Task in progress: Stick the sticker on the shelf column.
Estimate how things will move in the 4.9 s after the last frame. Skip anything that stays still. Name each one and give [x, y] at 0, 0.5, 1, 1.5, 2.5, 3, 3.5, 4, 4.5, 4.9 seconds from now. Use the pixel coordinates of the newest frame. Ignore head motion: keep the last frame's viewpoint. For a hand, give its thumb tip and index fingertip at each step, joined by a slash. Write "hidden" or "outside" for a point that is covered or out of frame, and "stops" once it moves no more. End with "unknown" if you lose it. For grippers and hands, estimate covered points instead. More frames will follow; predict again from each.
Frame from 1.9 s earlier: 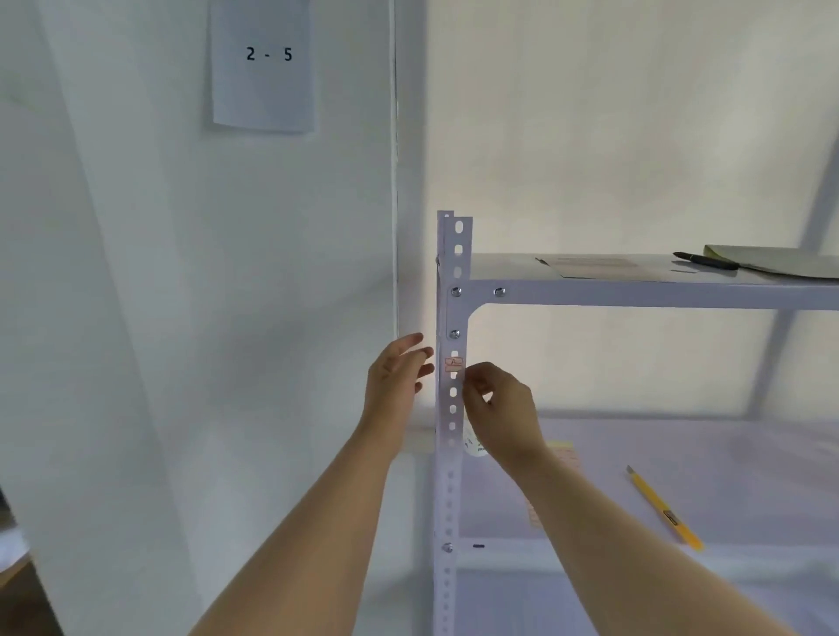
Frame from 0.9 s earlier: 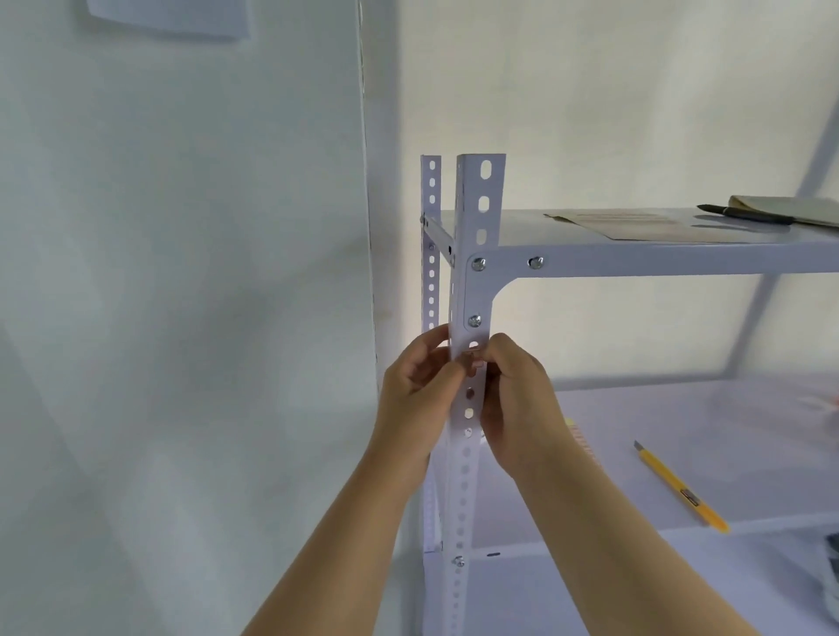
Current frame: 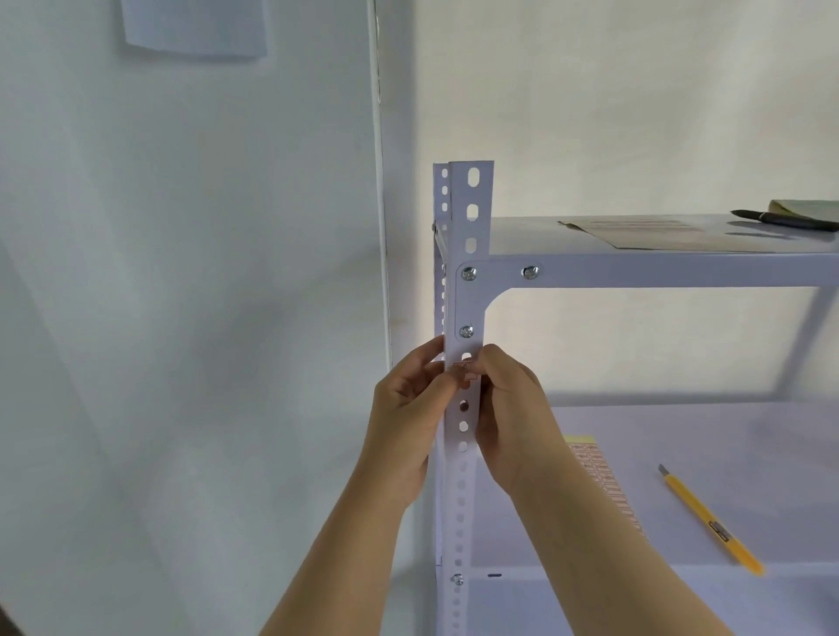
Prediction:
right hand: [471, 368]/[446, 374] [470, 367]/[443, 371] [469, 371]/[452, 381] [481, 365]/[478, 360] [483, 366]/[482, 359] [481, 385]/[482, 383] [477, 366]/[471, 358] [461, 363]/[453, 351] [461, 372]/[441, 362] [461, 367]/[445, 353]

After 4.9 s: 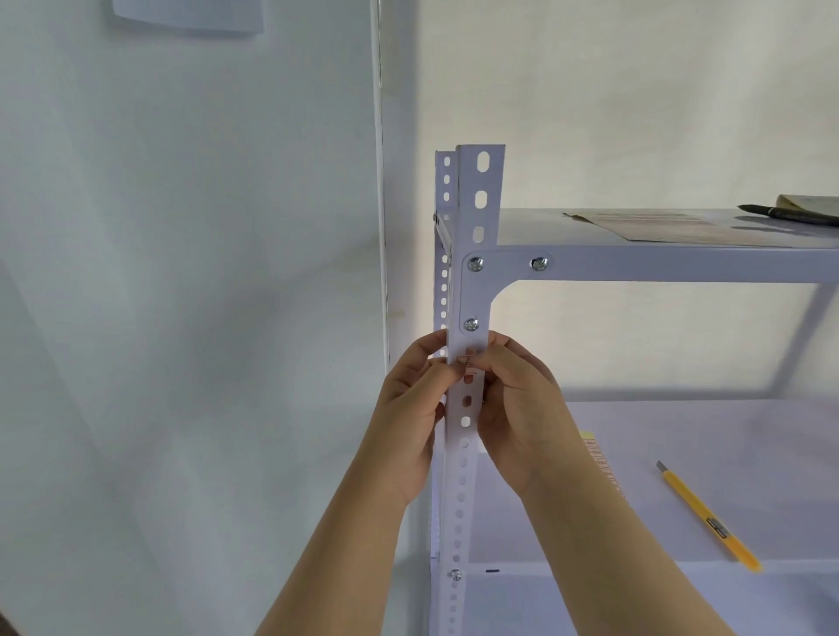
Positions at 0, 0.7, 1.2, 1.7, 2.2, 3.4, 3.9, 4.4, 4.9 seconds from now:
small red-bordered sticker: [468, 361] [466, 362] [471, 364] [471, 366] hidden [474, 367] [474, 372] [467, 374] [470, 384]
left hand: [461, 360]/[470, 336] [463, 358]/[462, 328] [460, 362]/[461, 352] [453, 361]/[461, 348] [457, 345]/[457, 365] [453, 357]/[453, 364] [452, 361]/[452, 374] [441, 364]/[444, 365] [446, 372]/[444, 386]
right hand: [465, 361]/[448, 347] [464, 369]/[465, 332] [480, 376]/[487, 347] [473, 380]/[474, 330] [480, 382]/[486, 343] [489, 380]/[496, 351] [488, 380]/[494, 349] [493, 385]/[498, 353] [505, 387]/[507, 360]

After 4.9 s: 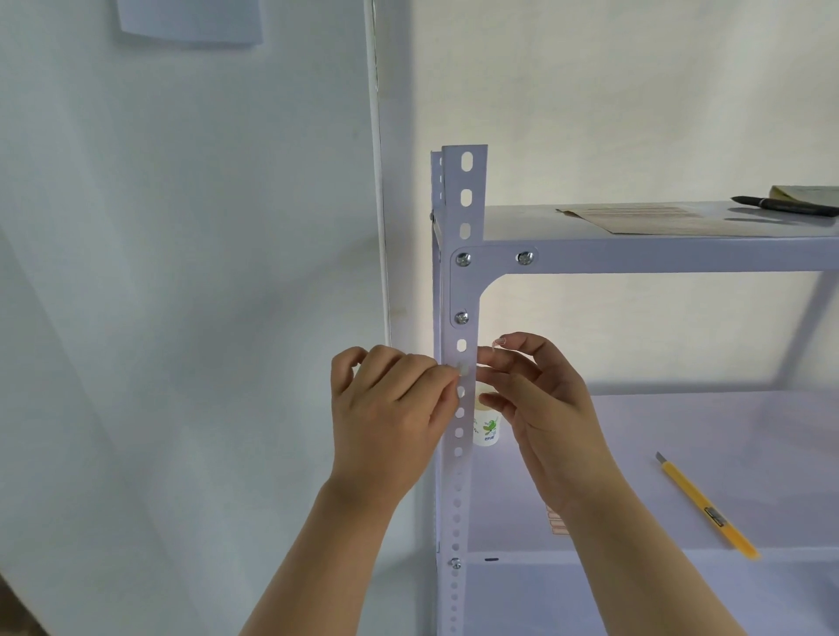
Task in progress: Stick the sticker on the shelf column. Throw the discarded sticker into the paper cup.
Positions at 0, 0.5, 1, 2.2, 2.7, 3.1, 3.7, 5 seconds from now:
small red-bordered sticker: [461, 375] [474, 405] [503, 403] [535, 384] [560, 385] [599, 386] [652, 403] hidden
left hand: [438, 364]/[437, 377] [452, 395]/[450, 406] [488, 395]/[484, 402] [530, 387]/[524, 376] [556, 395]/[562, 367] [585, 389]/[604, 389] [649, 411]/[656, 391] [500, 375]/[504, 375]
right hand: [494, 377]/[495, 351] [512, 369]/[501, 371] [515, 386]/[505, 398] [548, 388]/[552, 385] [575, 390]/[559, 384] [609, 386]/[603, 389] [666, 402]/[654, 400] [577, 388]/[568, 383]

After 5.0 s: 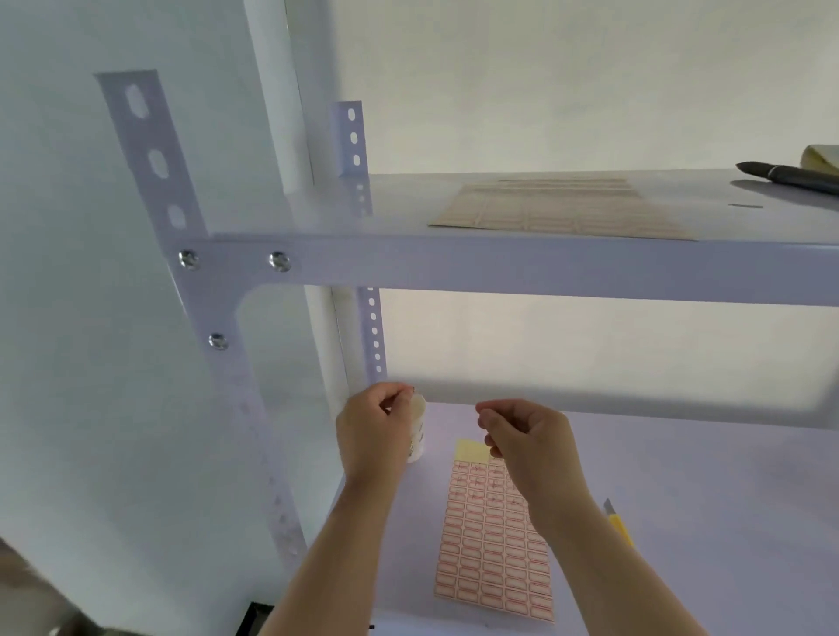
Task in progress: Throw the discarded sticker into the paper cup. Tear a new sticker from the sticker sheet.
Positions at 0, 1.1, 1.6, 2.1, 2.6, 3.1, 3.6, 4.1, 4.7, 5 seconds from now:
sheet of red-bordered stickers: [494, 528] [494, 528] [494, 528] [494, 528] [500, 524] [505, 525] [504, 478] [503, 468] [506, 479] [503, 471]
left hand: [404, 389]/[412, 389] [395, 397]/[401, 396] [434, 405]/[449, 400] [481, 481]/[466, 446] [483, 465]/[461, 431] [504, 460]/[478, 420] [483, 414]/[487, 397] [493, 399]/[505, 387] [506, 405]/[517, 392] [506, 408]/[515, 387]
right hand: [489, 416]/[477, 409] [537, 437]/[528, 432] [540, 449]/[529, 440] [522, 472]/[525, 440] [522, 477]/[524, 445] [520, 458]/[520, 438] [537, 410]/[537, 399] [510, 400]/[508, 397] stops

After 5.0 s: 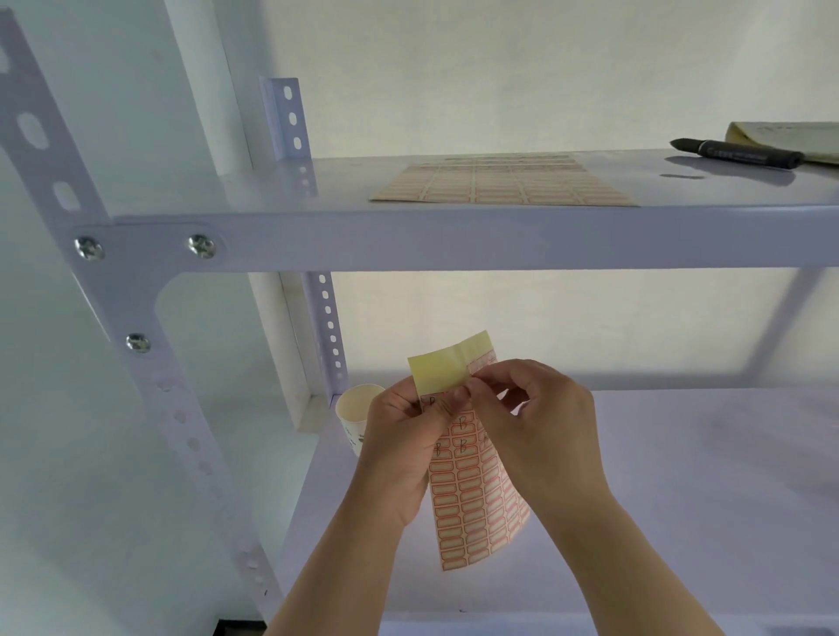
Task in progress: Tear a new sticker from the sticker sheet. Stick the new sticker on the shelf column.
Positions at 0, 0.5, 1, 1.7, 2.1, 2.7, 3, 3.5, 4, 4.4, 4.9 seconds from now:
small red-bordered sticker: [473, 374] [474, 380] [490, 389] [518, 411] [483, 402] [403, 448] [427, 519] [248, 597] [42, 461] [67, 426] [70, 420]
sheet of red-bordered stickers: [467, 455] [469, 463] [478, 479] [486, 503] [454, 533] stops
left hand: [466, 391]/[475, 370] [465, 397]/[469, 379] [456, 410]/[459, 403] [457, 431]/[424, 432] [477, 403]/[489, 412] [409, 437]/[426, 448] [422, 482]/[441, 497] [279, 514]/[300, 530] [116, 422]/[139, 435] [138, 396]/[155, 408] [139, 392]/[152, 401]
right hand: [474, 383]/[469, 383] [479, 385]/[472, 391] [498, 387]/[496, 402] [528, 412]/[521, 425] [495, 408]/[499, 428] [451, 457]/[437, 456] [462, 482]/[452, 517] [341, 526]/[321, 582] [157, 432]/[136, 470] [172, 402]/[159, 429] [174, 399]/[171, 432]

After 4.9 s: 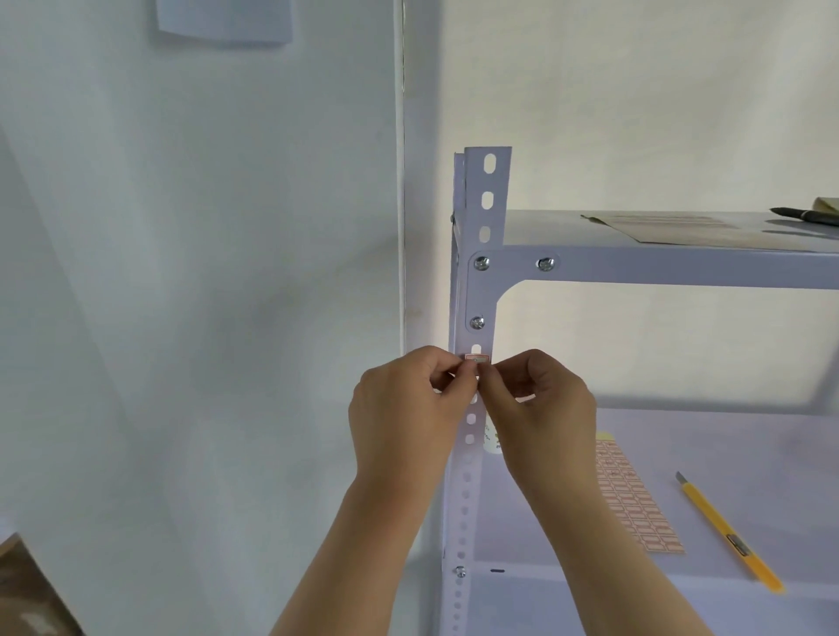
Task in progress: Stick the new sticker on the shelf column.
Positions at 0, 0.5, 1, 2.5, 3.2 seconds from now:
left hand: [469, 357]/[466, 365] [471, 362]/[454, 380] [462, 368]/[456, 342] stops
right hand: [485, 363]/[485, 384] [480, 363]/[493, 388] [485, 367]/[476, 363] [487, 351]/[486, 377] [490, 372]/[476, 371]

